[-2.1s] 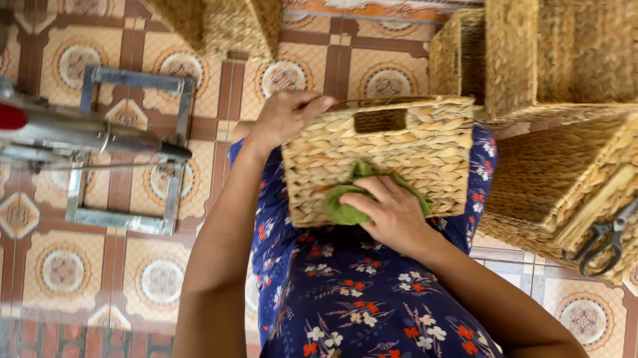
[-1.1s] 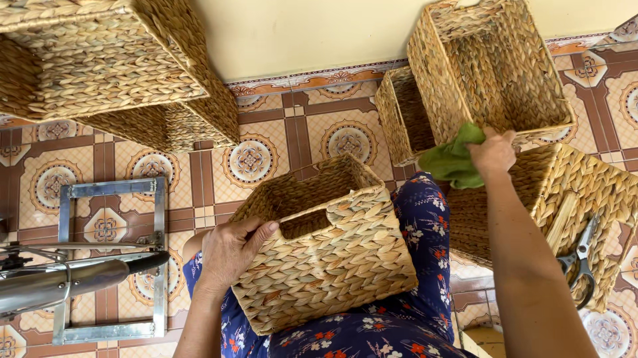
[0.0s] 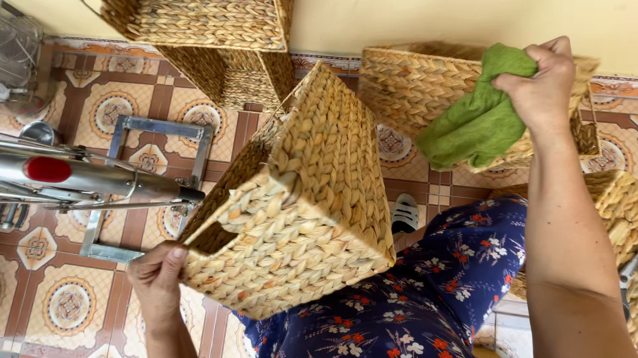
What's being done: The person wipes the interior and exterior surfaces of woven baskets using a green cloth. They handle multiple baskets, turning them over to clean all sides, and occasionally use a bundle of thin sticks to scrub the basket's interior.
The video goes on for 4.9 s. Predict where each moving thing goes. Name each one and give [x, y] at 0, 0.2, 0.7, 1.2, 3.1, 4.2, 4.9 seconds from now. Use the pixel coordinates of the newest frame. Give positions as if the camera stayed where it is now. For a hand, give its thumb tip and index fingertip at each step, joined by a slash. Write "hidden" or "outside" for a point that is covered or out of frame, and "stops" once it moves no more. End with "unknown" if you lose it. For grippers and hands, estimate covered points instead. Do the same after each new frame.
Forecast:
woven basket with handle slots: [297, 199] [245, 208] [272, 199] [364, 167] [398, 173] [402, 176] [411, 182]
green cloth: [478, 114] [462, 128] [412, 163] [512, 149] [487, 176] [453, 196] [446, 222]
woven rectangular basket: [459, 99] [410, 109] [396, 131] hidden hidden hidden hidden
left hand: [176, 250]/[183, 255] [100, 254]/[112, 267] [99, 207]/[104, 206] [304, 109]/[287, 121] [371, 104]/[351, 97] [381, 114]/[356, 106] [383, 121]/[359, 116]
right hand: [494, 83]/[507, 65] [486, 96]/[491, 80] [419, 169]/[423, 154] [505, 145]/[521, 131] [430, 193]/[440, 175] [392, 237]/[395, 217] [387, 244]/[401, 231]

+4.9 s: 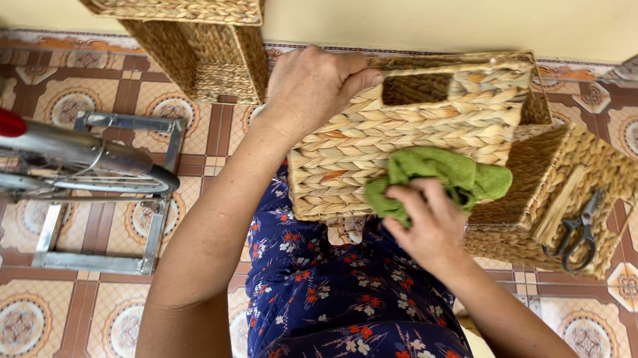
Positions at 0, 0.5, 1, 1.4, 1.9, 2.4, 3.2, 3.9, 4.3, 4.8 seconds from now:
woven basket with handle slots: [409, 134] [401, 143] [396, 143] [397, 138] [409, 139] [402, 133] [417, 133] [382, 148] [340, 161] [380, 156]
green cloth: [439, 179] [466, 170] [485, 141] [501, 129] [449, 153] [446, 143] [460, 179] [475, 201] [440, 218] [500, 186]
left hand: [382, 76]/[358, 77] [377, 83]/[358, 82] [374, 86]/[352, 89] [373, 81]/[358, 85] [372, 72]/[349, 92] [367, 72]/[352, 88] [382, 75]/[362, 83] [353, 76]/[340, 85] [477, 87]/[429, 91] [248, 42]/[247, 89]
right hand: [385, 210]/[398, 192] [401, 187]/[415, 166] [485, 130]/[503, 118] [498, 112]/[514, 98] [364, 151]/[377, 124] [390, 169]/[388, 140] [415, 202]/[424, 183] [493, 163]/[490, 148] [454, 173]/[455, 157] [530, 151]/[512, 140]

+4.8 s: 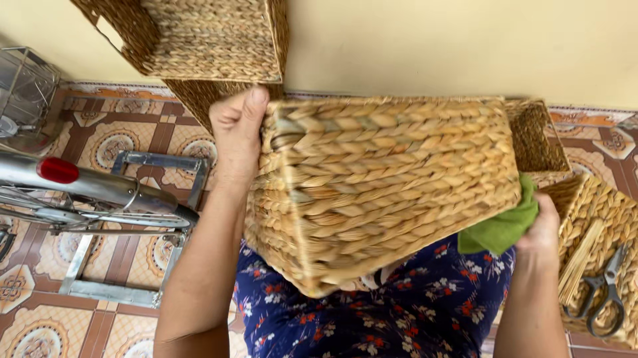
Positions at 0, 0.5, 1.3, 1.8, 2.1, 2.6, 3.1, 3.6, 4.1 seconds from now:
woven basket with handle slots: [379, 189] [373, 172] [376, 169] [387, 177] [382, 175] [382, 179] [382, 175] [384, 175] [375, 175]
green cloth: [503, 224] [476, 231] [458, 165] [318, 163] [389, 179] [406, 180] [470, 190] [319, 184] [393, 204]
left hand: [257, 92]/[255, 128] [251, 111]/[271, 128] [259, 139]/[266, 124] [267, 142]/[273, 126] [271, 144]/[275, 129] [271, 144]/[274, 127] [265, 140]/[272, 126] stops
right hand: [532, 190]/[515, 178] [500, 211]/[497, 193] [421, 156]/[432, 141] [276, 175]/[269, 150] [369, 179]/[361, 160] [365, 177]/[361, 159] [444, 186]/[443, 173] [273, 209]/[263, 188] [354, 223]/[346, 205]

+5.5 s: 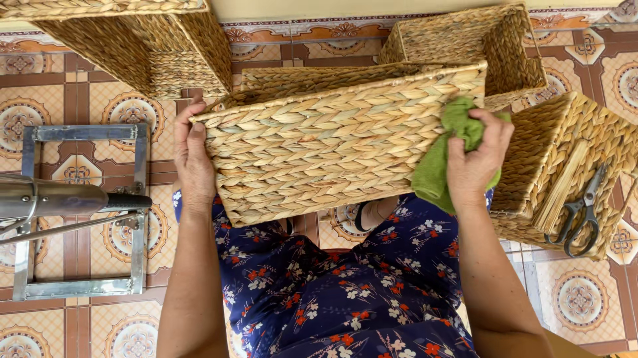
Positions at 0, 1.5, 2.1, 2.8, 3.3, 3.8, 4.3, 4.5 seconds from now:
woven basket with handle slots: [339, 142] [344, 142] [341, 144] [362, 136] [334, 145] [330, 154] [321, 148] [321, 147]
green cloth: [451, 157] [364, 139] [346, 156] [378, 166] [339, 184] [445, 173] [432, 155] [440, 170]
left hand: [199, 122]/[203, 106] [199, 98]/[203, 132] [201, 102]/[199, 138] [214, 91]/[205, 127] [312, 98]/[289, 113] [309, 108]/[292, 112] [299, 108]/[282, 115] [299, 109]/[282, 117]
right hand: [459, 134]/[472, 117] [329, 134]/[325, 115] [328, 153]/[317, 134] [349, 184]/[344, 165] [311, 217]/[303, 199] [402, 164]/[414, 146] [436, 127]/[451, 108] [409, 164]/[423, 143]

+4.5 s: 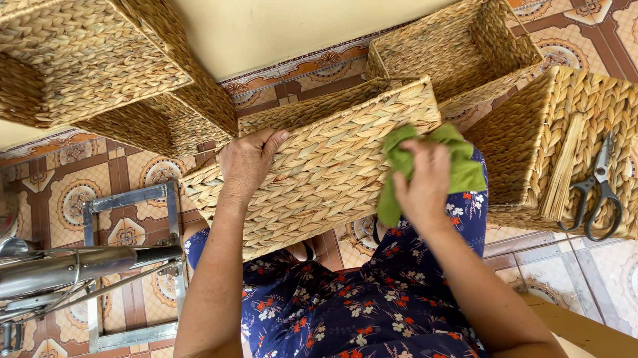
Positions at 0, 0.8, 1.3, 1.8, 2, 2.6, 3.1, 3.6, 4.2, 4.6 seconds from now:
woven basket with handle slots: [314, 167] [319, 172] [362, 132] [304, 150] [327, 153] [311, 167] [308, 168] [303, 167] [311, 176] [311, 179]
green cloth: [431, 169] [460, 184] [489, 148] [429, 192] [433, 212] [243, 224] [317, 213] [349, 216] [410, 199] [398, 177]
left hand: [286, 137]/[275, 146] [416, 85]/[388, 106] [233, 94]/[238, 125] [119, 124]/[135, 162] [178, 139]/[194, 156] [186, 150]/[204, 159] [186, 151]/[207, 160] [183, 158]/[203, 167] [196, 148]/[208, 144] [322, 128]/[326, 142]
right hand: [401, 168]/[407, 146] [471, 168]/[484, 148] [502, 131]/[507, 103] [435, 186]/[454, 170] [445, 200]/[453, 186] [219, 240]/[181, 226] [297, 220]/[279, 207] [342, 223]/[321, 216] [396, 198]/[387, 194] [362, 167]/[344, 148]

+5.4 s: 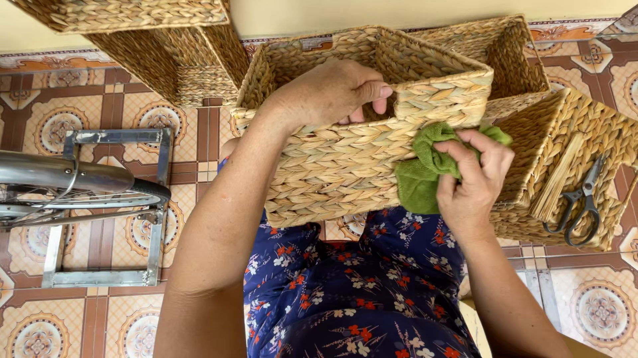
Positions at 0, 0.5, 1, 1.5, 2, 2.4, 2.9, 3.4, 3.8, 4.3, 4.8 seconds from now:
woven basket with handle slots: [361, 129] [362, 130] [369, 127] [366, 124] [359, 128] [359, 132] [307, 128] [341, 101] [361, 108] [364, 110] [352, 104]
green cloth: [441, 164] [398, 183] [411, 182] [398, 170] [392, 168] [469, 152] [463, 161] [497, 129] [467, 179] [416, 114] [343, 100]
left hand: [388, 89]/[379, 111] [384, 86]/[384, 102] [381, 87]/[388, 97] [378, 89]/[365, 112] [375, 92]/[362, 119] [392, 86]/[376, 95] [376, 49]/[356, 57] [128, 84]/[156, 98] [209, 64]/[225, 65] [236, 66]/[257, 70] [218, 71]/[240, 79]
right hand: [452, 161]/[438, 148] [360, 218]/[349, 207] [364, 190]/[355, 173] [387, 161]/[379, 149] [344, 173]/[344, 156] [490, 132]/[498, 110] [477, 126]/[480, 111] [502, 84]/[491, 65] [482, 157]/[489, 126] [420, 96]/[433, 68] [325, 110]/[302, 93]

